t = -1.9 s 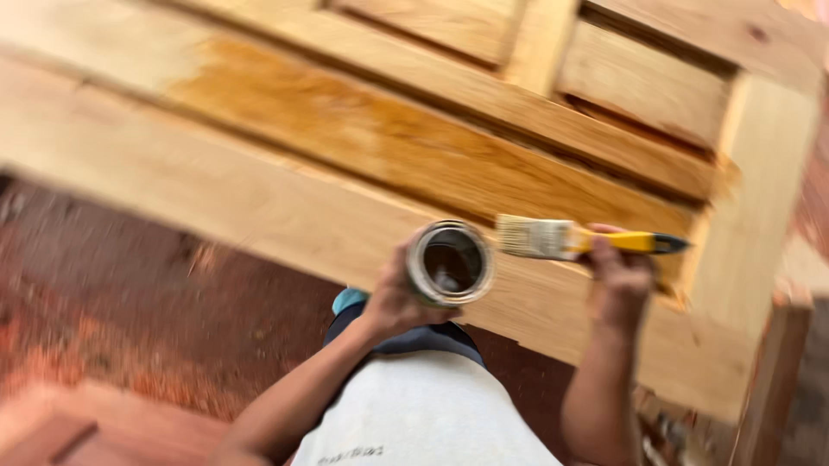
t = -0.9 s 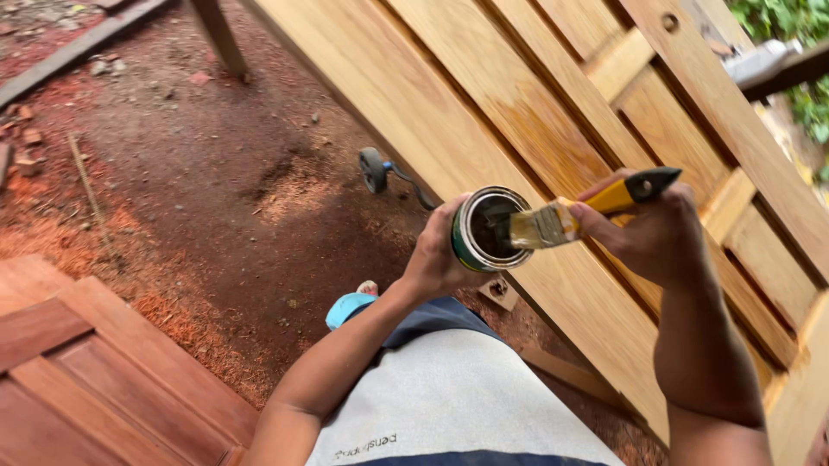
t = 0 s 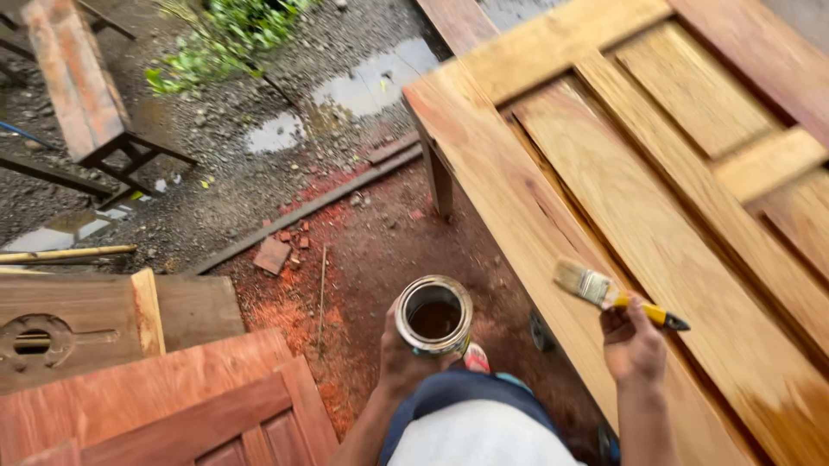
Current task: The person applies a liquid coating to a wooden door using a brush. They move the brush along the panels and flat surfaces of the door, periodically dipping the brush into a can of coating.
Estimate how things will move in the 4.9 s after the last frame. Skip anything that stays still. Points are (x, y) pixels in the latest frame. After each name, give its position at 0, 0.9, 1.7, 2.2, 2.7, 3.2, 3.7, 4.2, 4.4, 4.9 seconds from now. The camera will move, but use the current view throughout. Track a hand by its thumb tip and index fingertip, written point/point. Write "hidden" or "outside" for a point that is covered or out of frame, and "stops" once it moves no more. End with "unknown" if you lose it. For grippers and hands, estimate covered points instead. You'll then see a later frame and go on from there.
open green and yellow varnish can: (434, 317) (335, 115) (449, 50) (462, 33) (475, 26) (478, 23) (473, 33) (474, 34) (476, 32) (485, 22)
paintbrush with yellow handle: (618, 296) (548, 219) (565, 70) (595, 60) (582, 42) (620, 81) (573, 62) (561, 77) (552, 84) (509, 81)
left hand: (455, 350)/(406, 295) (315, 107)/(333, 101) (438, 17)/(458, 47) (463, 0)/(475, 34) outside/(484, 28) (465, 11)/(483, 13) (473, 3)/(482, 31) (474, 2)/(485, 36) outside/(482, 32) (475, 8)/(492, 22)
right hand: (636, 297)/(630, 292) (550, 217)/(556, 221) (571, 75)/(579, 65) (593, 56)/(599, 55) (585, 41)/(592, 38) (609, 81)/(616, 74) (580, 59)/(587, 61) (557, 75)/(562, 75) (544, 86)/(550, 78) (513, 89)/(519, 81)

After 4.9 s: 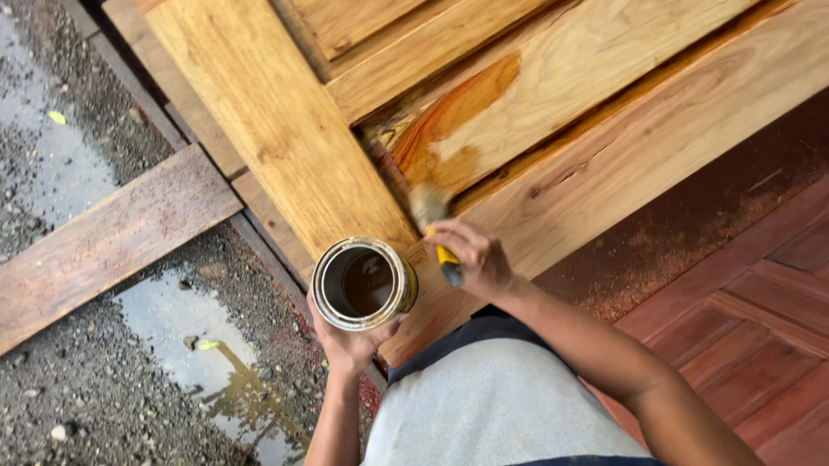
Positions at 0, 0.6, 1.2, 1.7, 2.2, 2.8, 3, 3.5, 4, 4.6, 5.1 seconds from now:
open green and yellow varnish can: (363, 283) (367, 281) (401, 289) (495, 248) (524, 231) (476, 223) (440, 248) (432, 259) (444, 253) stops
paintbrush with yellow handle: (439, 238) (566, 127) (448, 179) (512, 240) (645, 211) (642, 110) (674, 88) (564, 159) (619, 134) (764, 28) (673, 36)
left hand: (367, 307)/(336, 266) (363, 307)/(340, 264) (413, 306)/(379, 264) (510, 288)/(459, 220) (534, 273)/(485, 203) (445, 216)/(465, 198) (448, 277)/(406, 235) (393, 272)/(410, 242) (486, 280)/(403, 243) (495, 278)/(415, 238) (420, 259)/(422, 240)
right hand: (449, 231)/(445, 225) (548, 135)/(546, 127) (456, 165)/(454, 171) (503, 251)/(503, 230) (626, 207)/(632, 204) (650, 107)/(650, 100) (659, 96)/(663, 97) (570, 153)/(584, 140) (633, 114)/(642, 114) (745, 26)/(752, 20) (645, 49)/(647, 44)

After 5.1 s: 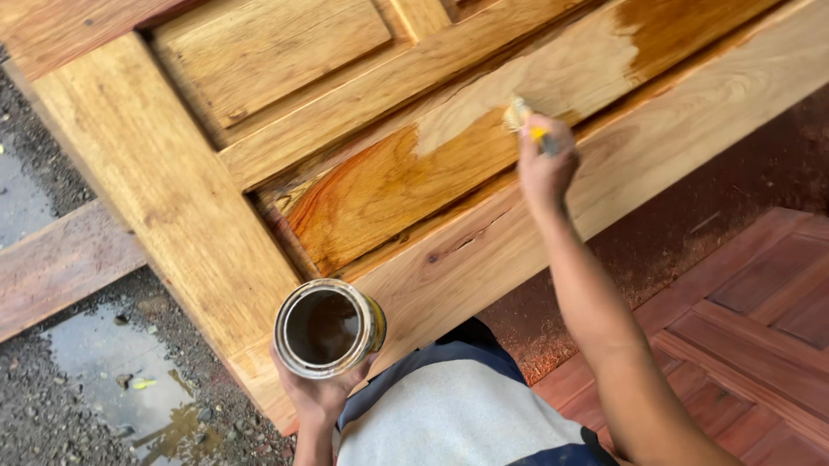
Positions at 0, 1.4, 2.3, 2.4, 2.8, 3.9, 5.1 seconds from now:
open green and yellow varnish can: (328, 328) (469, 269) (408, 282) (391, 284) (371, 300) (376, 299) (425, 274)
paintbrush with yellow handle: (532, 128) (562, 256) (505, 114) (512, 99) (450, 139) (619, 34) (655, 77)
left hand: (287, 340)/(308, 312) (483, 312)/(433, 243) (445, 312)/(368, 267) (432, 315)/(349, 276) (378, 328)/(332, 290) (412, 336)/(335, 288) (464, 305)/(384, 260)
right hand: (511, 138)/(511, 134) (543, 253)/(548, 251) (514, 104)/(508, 103) (519, 98)/(518, 90) (455, 138)/(452, 139) (610, 38)/(607, 36) (646, 80)/(638, 78)

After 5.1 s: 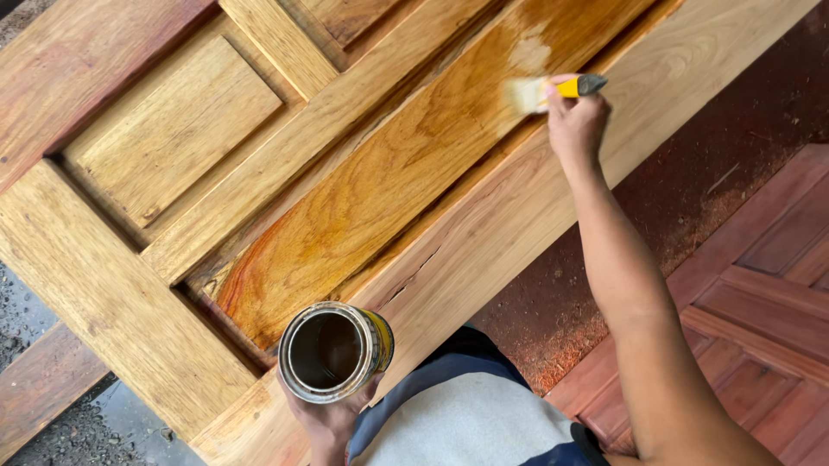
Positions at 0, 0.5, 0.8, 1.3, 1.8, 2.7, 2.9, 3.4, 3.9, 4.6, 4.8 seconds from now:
open green and yellow varnish can: (334, 351) (403, 328) (445, 334) (467, 299) (498, 200) (425, 276) (420, 282) (419, 278) (421, 279) stops
paintbrush with yellow handle: (554, 91) (505, 237) (450, 339) (540, 331) (661, 89) (501, 71) outside (620, 19) (569, 90) (579, 83) (623, 36)
left hand: (380, 376)/(289, 345) (439, 365)/(368, 300) (464, 376)/(408, 302) (489, 339)/(428, 271) (484, 200)/(475, 186) (451, 292)/(388, 277) (467, 296)/(380, 284) (463, 294)/(376, 281) (462, 293)/(376, 279) (466, 301)/(377, 279) (467, 293)/(377, 280)
right hand: (545, 95)/(538, 94) (498, 241)/(497, 222) (435, 348)/(430, 329) (527, 321)/(536, 326) (654, 92)/(652, 90) (519, 59)/(512, 55) outside (610, 33)/(606, 33) (575, 96)/(564, 93) (583, 94)/(573, 81) (616, 48)/(616, 42)

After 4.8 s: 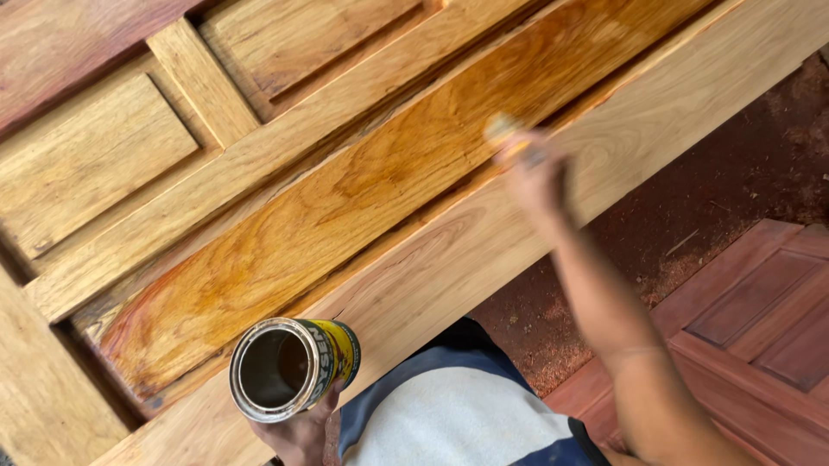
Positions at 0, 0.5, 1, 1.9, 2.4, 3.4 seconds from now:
open green and yellow varnish can: (291, 368) (312, 359) (343, 343) (416, 325) (400, 323) (255, 368)
paintbrush with yellow handle: (514, 141) (537, 95) (572, 149) (414, 324) (450, 305) (486, 310)
left hand: (337, 381)/(236, 364) (356, 375)/(262, 351) (384, 370)/(301, 338) (441, 370)/(376, 302) (421, 376)/(368, 292) (258, 398)/(226, 346)
right hand: (509, 150)/(506, 146) (537, 93)/(532, 97) (559, 140)/(572, 149) (413, 336)/(398, 318) (440, 305)/(445, 300) (485, 311)/(488, 302)

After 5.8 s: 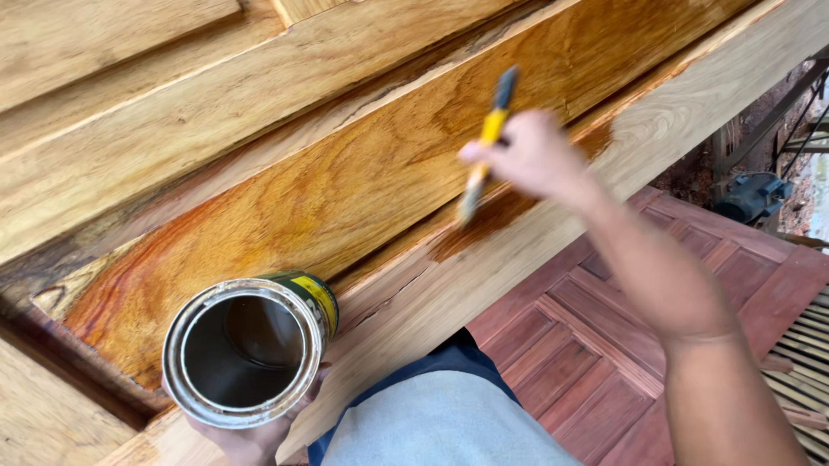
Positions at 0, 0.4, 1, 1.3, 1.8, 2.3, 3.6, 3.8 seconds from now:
open green and yellow varnish can: hidden hidden (284, 381) (380, 374) (390, 447) outside outside outside
paintbrush with yellow handle: (487, 142) (478, 160) (569, 176) (572, 328) outside (553, 414) (408, 357) (507, 304)
right hand: (473, 163)/(493, 172) (465, 179)/(486, 181) (539, 177)/(549, 186) (560, 329)/(558, 312) outside (568, 418)/(567, 407) (405, 364)/(410, 356) (502, 304)/(510, 295)

